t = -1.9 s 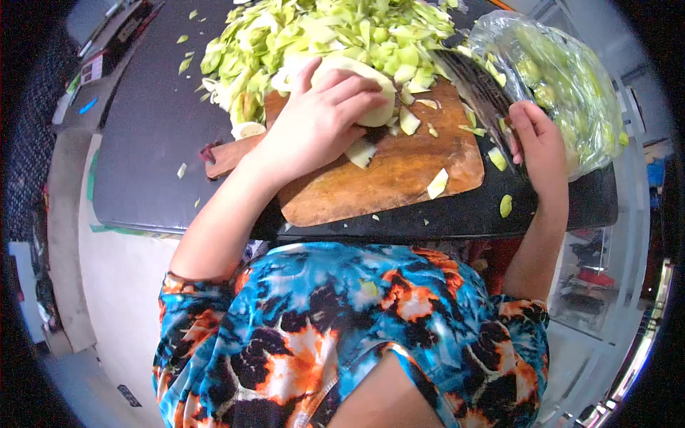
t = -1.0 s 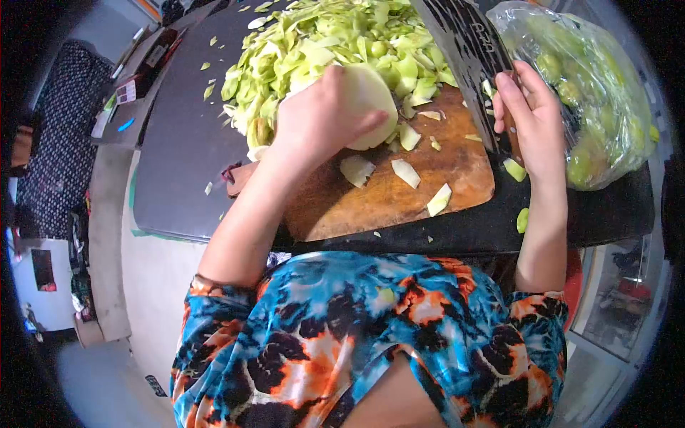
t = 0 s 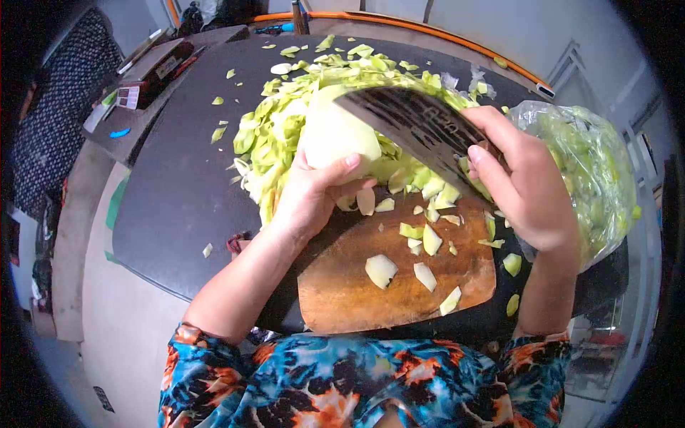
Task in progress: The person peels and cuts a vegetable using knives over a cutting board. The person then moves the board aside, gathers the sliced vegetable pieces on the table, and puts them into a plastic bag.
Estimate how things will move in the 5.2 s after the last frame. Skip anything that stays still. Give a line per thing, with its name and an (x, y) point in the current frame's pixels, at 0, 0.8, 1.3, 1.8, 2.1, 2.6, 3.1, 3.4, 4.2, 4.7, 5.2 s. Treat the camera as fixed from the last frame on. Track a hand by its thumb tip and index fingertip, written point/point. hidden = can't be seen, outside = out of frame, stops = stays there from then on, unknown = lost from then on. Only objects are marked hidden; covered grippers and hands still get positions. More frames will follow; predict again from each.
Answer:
peeled pale green mango-like vegetable: (338, 134) (390, 170) (378, 162) (386, 170) (389, 173) (387, 176) (389, 186) (383, 178) (360, 158) (349, 149) (378, 151)
patterned cleaver with wooden handle: (428, 134) (465, 213) (463, 203) (462, 208) (466, 213) (470, 218) (477, 226) (461, 227) (424, 237) (401, 235) (472, 231)
left hand: (356, 156)/(348, 132) (397, 207)/(392, 162) (388, 200)/(379, 152) (393, 209)/(391, 159) (397, 211)/(389, 156) (399, 208)/(389, 161) (399, 206)/(392, 174) (392, 197)/(385, 169) (369, 173)/(365, 159) (344, 161)/(348, 149) (376, 176)/(360, 133)
right hand: (479, 153)/(464, 121) (502, 230)/(493, 190) (502, 217)/(476, 171) (511, 223)/(476, 173) (506, 219)/(470, 171) (502, 202)/(470, 157) (493, 206)/(466, 165) (479, 212)/(485, 195) (439, 211)/(435, 219) (413, 217)/(413, 222) (500, 217)/(484, 182)

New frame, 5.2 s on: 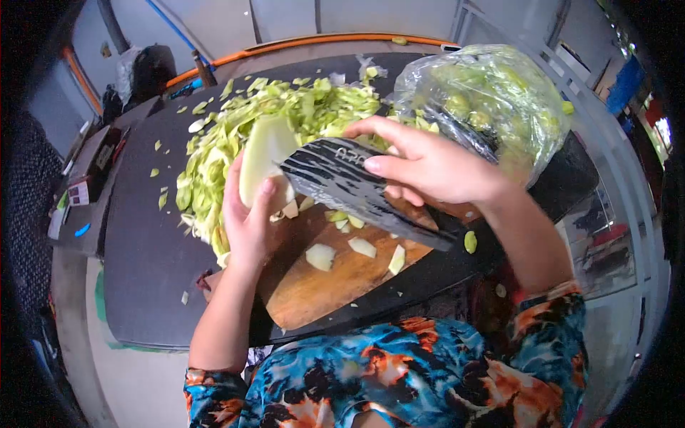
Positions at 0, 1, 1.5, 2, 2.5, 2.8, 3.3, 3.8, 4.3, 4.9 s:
peeled pale green mango-like vegetable: (267, 160) (340, 151) (402, 115) (411, 119) (413, 119) (410, 122) (411, 136) (406, 139) (431, 116) (418, 119)
patterned cleaver with wooden handle: (355, 186) (306, 135) (294, 132) (336, 150) (344, 155) (340, 156) (342, 168) (346, 177) (332, 156) (345, 162)
left hand: (269, 179)/(252, 154) (348, 207)/(309, 152) (263, 167)/(272, 125) (301, 174)/(300, 155) (311, 180)/(304, 161) (308, 179)/(301, 159) (308, 188)/(302, 170) (320, 195)/(313, 180) (293, 179)/(288, 163) (312, 181)/(306, 168)
right hand: (369, 163)/(352, 145) (350, 141)/(333, 142) (436, 102)/(398, 99) (444, 102)/(405, 100) (443, 101)/(406, 100) (437, 104)/(405, 103) (424, 113)/(397, 106) (419, 119)/(391, 117) (452, 96)/(422, 96) (444, 100)/(411, 97)

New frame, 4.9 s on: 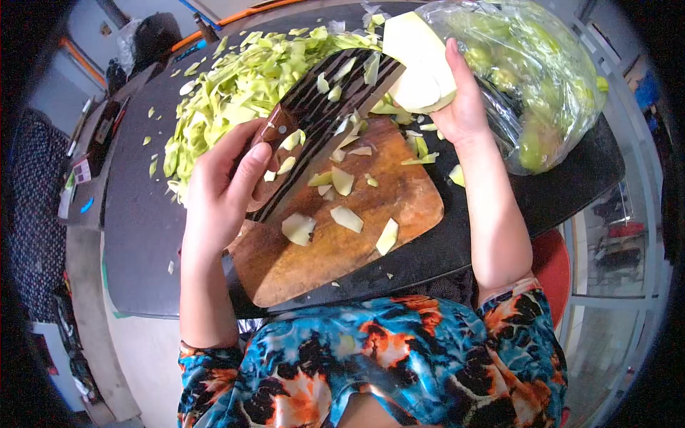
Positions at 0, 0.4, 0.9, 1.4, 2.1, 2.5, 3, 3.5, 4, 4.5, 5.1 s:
peeled pale green mango-like vegetable: (420, 64) (414, 64) (413, 63) (427, 60) (425, 70) (434, 66) (493, 64) (386, 88) (318, 122) (317, 140) (319, 143)
patterned cleaver with wooden handle: (315, 118) (323, 119) (345, 128) (360, 133) (353, 133) (357, 129) (329, 125) (291, 108) (246, 132) stops
left hand: (267, 144)/(269, 127) (279, 153)/(275, 135) (297, 155)/(299, 136) (319, 161)/(328, 145) (308, 153)/(318, 141) (316, 157)/(324, 141) (260, 138)/(296, 131) (276, 151)/(272, 123) (327, 162)/(289, 109) (303, 144)/(286, 116) (326, 167)/(289, 104)
right hand: (452, 41)/(411, 39) (436, 51)/(409, 39) (436, 52)/(410, 39) (462, 49)/(433, 36) (446, 52)/(413, 42) (461, 50)/(430, 40) (524, 58)/(490, 38) (427, 61)/(382, 56) (335, 130)/(335, 84) (332, 155)/(325, 121) (328, 150)/(328, 122)

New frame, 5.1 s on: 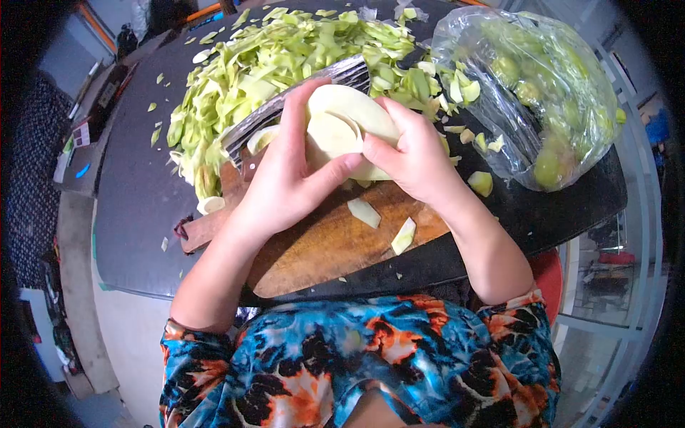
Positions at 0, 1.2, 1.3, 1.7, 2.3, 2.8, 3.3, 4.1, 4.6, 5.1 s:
peeled pale green mango-like vegetable: (351, 128) (349, 141) (359, 129) (366, 120) (425, 84) (493, 74) (437, 75) (362, 141) (458, 64) (455, 84)
patterned cleaver with wooden handle: (276, 111) (276, 111) (276, 111) (276, 111) (304, 97) (253, 52) (274, 95) stops
small black-handled knife: (412, 59) (412, 59) (412, 59) (412, 59) hidden hidden hidden (293, 35) (380, 80) (397, 103)
white oval seed: (332, 133) (259, 99) (264, 100) (329, 149) stops
left hand: (358, 156)/(327, 81) (284, 94)/(281, 94) (290, 101)/(281, 98) (312, 116)/(295, 85) (294, 138)/(287, 118) (243, 96)/(233, 82) (412, 63)/(408, 47) (277, 79)/(289, 74) (341, 129)/(344, 99) (358, 134)/(357, 114)
right hand: (359, 138)/(360, 108) (354, 138)/(358, 120) (365, 128)/(367, 111) (368, 115)/(370, 94) (457, 60)/(421, 56) (525, 79)/(489, 52) (451, 88)/(447, 52) (376, 139)/(378, 108) (484, 65)/(459, 47) (501, 63)/(457, 42)

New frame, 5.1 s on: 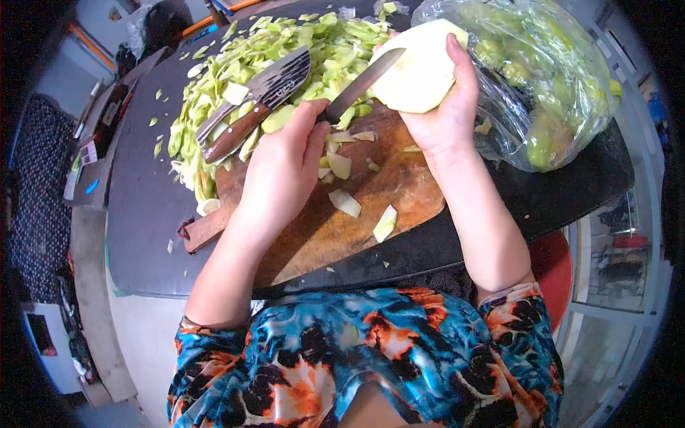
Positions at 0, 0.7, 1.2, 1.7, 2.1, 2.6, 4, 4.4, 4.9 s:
peeled pale green mango-like vegetable: (417, 68) (420, 71) (415, 72) (421, 66) (449, 59) (437, 57) (461, 57) (461, 61) (472, 63)
small black-handled knife: (351, 94) (357, 95) (370, 113) (374, 115) (361, 109) (396, 109) (412, 120) (410, 121) (417, 129)
left hand: (324, 128)/(323, 110) (333, 135)/(331, 122) (343, 146)/(344, 136) (354, 140)/(368, 145) (328, 138)/(342, 128) (360, 155)/(367, 127) (389, 179)/(398, 154) (387, 173)/(398, 150) (390, 183)/(401, 162)
right hand: (459, 39)/(416, 27) (456, 45)/(415, 36) (430, 41)/(402, 42) (456, 44)/(423, 35) (491, 39)/(451, 24) (507, 42)/(438, 19) (527, 61)/(473, 21) (527, 57)/(461, 21) (544, 62)/(480, 23)

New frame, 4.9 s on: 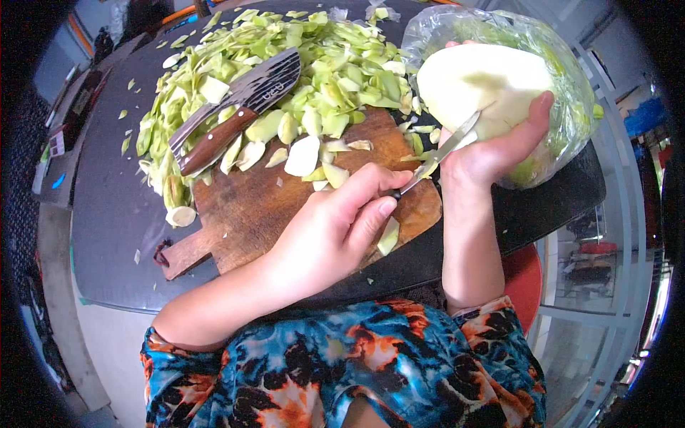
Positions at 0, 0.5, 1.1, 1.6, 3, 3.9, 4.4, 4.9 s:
peeled pale green mango-like vegetable: (483, 88) (429, 91) (440, 88) (451, 92) (458, 92) (409, 96) (337, 136) (333, 141)
small black-handled knife: (437, 156) (408, 144) (410, 148) (387, 132) (393, 156) (302, 103) hidden hidden
left hand: (391, 204)/(401, 182) (354, 187)/(370, 159) (356, 186)/(366, 157) (353, 166)/(360, 154) (358, 185)/(369, 170) (286, 130)/(279, 118) (334, 180)/(319, 142) (319, 162)/(314, 155)
right hand: (556, 100)/(494, 48) (485, 70)/(433, 55) (514, 83)/(445, 51) (526, 89)/(459, 47) (526, 82)/(471, 51) (459, 69)/(422, 62) (366, 95)/(328, 96) (348, 106)/(332, 100)

